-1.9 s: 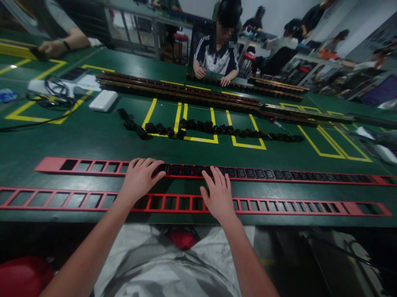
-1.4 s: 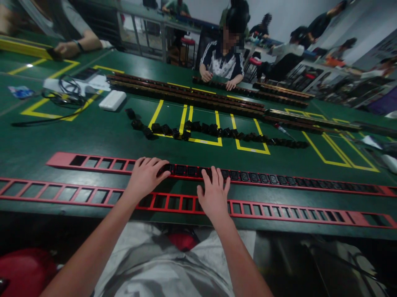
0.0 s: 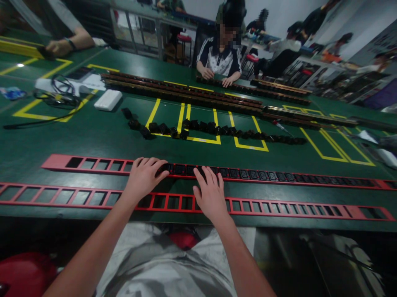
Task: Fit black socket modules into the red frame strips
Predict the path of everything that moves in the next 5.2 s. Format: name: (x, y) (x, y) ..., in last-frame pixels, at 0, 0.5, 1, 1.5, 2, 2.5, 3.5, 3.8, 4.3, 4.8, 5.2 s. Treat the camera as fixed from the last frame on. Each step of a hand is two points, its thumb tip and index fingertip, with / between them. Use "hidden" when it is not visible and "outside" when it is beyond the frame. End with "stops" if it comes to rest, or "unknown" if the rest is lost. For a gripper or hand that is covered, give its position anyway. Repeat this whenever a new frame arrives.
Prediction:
left hand: (167, 170)/(166, 163) (167, 170)/(167, 163) (166, 170)/(167, 163) (167, 171)/(167, 163) (167, 171)/(167, 163) (164, 170)/(167, 162) (153, 169)/(158, 161) stops
right hand: (198, 186)/(194, 170) (185, 186)/(185, 166) (186, 186)/(187, 164) (185, 186)/(182, 168) (185, 185)/(184, 167) (185, 185)/(182, 170) (174, 185)/(173, 164) (173, 185)/(170, 168) (173, 185)/(172, 166) (172, 185)/(171, 169) (161, 183)/(160, 166)

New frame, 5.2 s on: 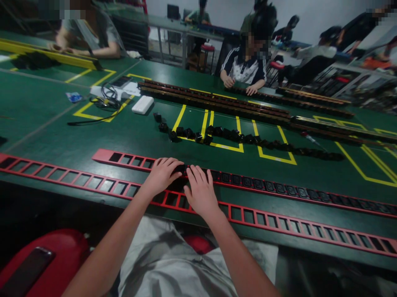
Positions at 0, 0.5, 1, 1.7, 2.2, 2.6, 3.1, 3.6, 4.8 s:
left hand: (180, 172)/(184, 164) (179, 173)/(184, 165) (180, 173)/(184, 165) (180, 173)/(184, 164) (169, 171)/(172, 163) (168, 170)/(173, 162) (168, 170)/(173, 163) (169, 170)/(173, 163) (231, 131)/(230, 125)
right hand: (186, 185)/(186, 168) (187, 185)/(187, 165) (186, 185)/(185, 168) (186, 185)/(183, 171) (185, 184)/(183, 170) (177, 183)/(175, 166) (176, 183)/(173, 167) (176, 183)/(174, 168) (175, 185)/(174, 170)

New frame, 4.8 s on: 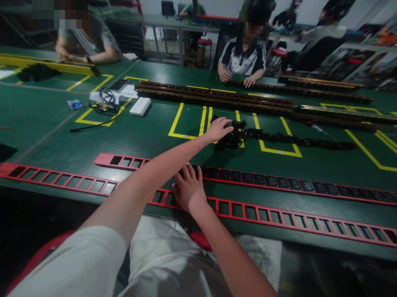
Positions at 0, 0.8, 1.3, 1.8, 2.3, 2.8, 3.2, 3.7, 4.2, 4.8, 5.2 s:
red frame strip: (236, 177) (236, 177) (236, 177) (236, 177) (236, 177) (236, 177) (236, 177) (237, 176) (238, 175) (230, 159) (231, 149)
pile of black socket modules: (236, 134) (244, 134) (249, 134) (247, 134) (240, 138) (235, 138) (240, 139) stops
left hand: (230, 126)/(229, 121) (152, 172)/(152, 160) (153, 173)/(156, 157) (153, 172)/(152, 160) (153, 171)/(152, 160) (154, 172)/(153, 160) (154, 172)/(153, 160) (163, 172)/(160, 161) (171, 174)/(170, 161) (159, 158)/(156, 147) (163, 148)/(160, 138)

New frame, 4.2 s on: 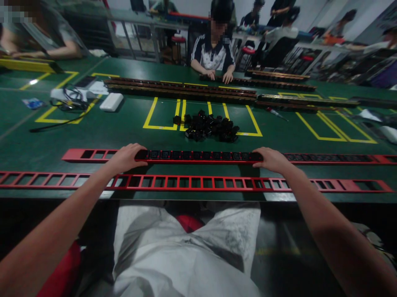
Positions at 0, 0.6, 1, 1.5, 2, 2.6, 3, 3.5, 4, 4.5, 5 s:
red frame strip: (212, 157) (204, 143) (205, 135) (207, 135) (207, 135) (207, 135) (207, 135) (207, 135) (211, 134) (208, 131) (208, 129)
red frame strip: (189, 183) (189, 183) (189, 183) (189, 183) (193, 184) (200, 184) (201, 184) (204, 182) stops
left hand: (148, 162)/(147, 151) (135, 148)/(132, 139) (139, 139)/(135, 131) (153, 189)/(154, 172) (159, 188)/(157, 176) (156, 189)/(158, 173) (161, 189)/(156, 176) (173, 182)/(167, 174) (174, 140)/(167, 128) (173, 128)/(163, 129) (175, 119)/(162, 124)
right hand: (254, 164)/(252, 154) (236, 148)/(235, 138) (232, 140)/(232, 131) (253, 185)/(253, 172) (253, 189)/(255, 174) (253, 191)/(256, 173) (252, 190)/(254, 175) (255, 185)/(254, 175) (243, 141)/(246, 130) (245, 136)/(245, 126) (238, 136)/(240, 126)

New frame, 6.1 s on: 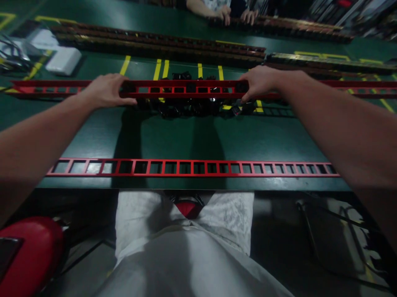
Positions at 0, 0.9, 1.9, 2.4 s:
left hand: (136, 95)/(127, 82) (128, 96)/(115, 80) (125, 89)/(112, 74) (125, 92)/(114, 77)
right hand: (241, 102)/(239, 90) (231, 71)/(231, 79) unknown

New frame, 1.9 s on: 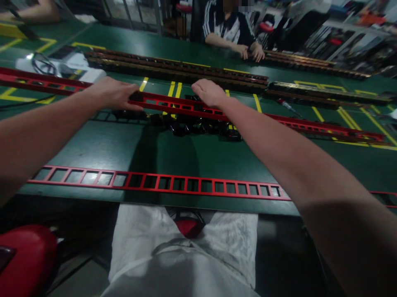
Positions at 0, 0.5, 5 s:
red frame strip: (202, 110) (203, 114) (201, 201)
left hand: (143, 109)/(132, 96) (143, 112)/(134, 98) (144, 217)/(146, 179)

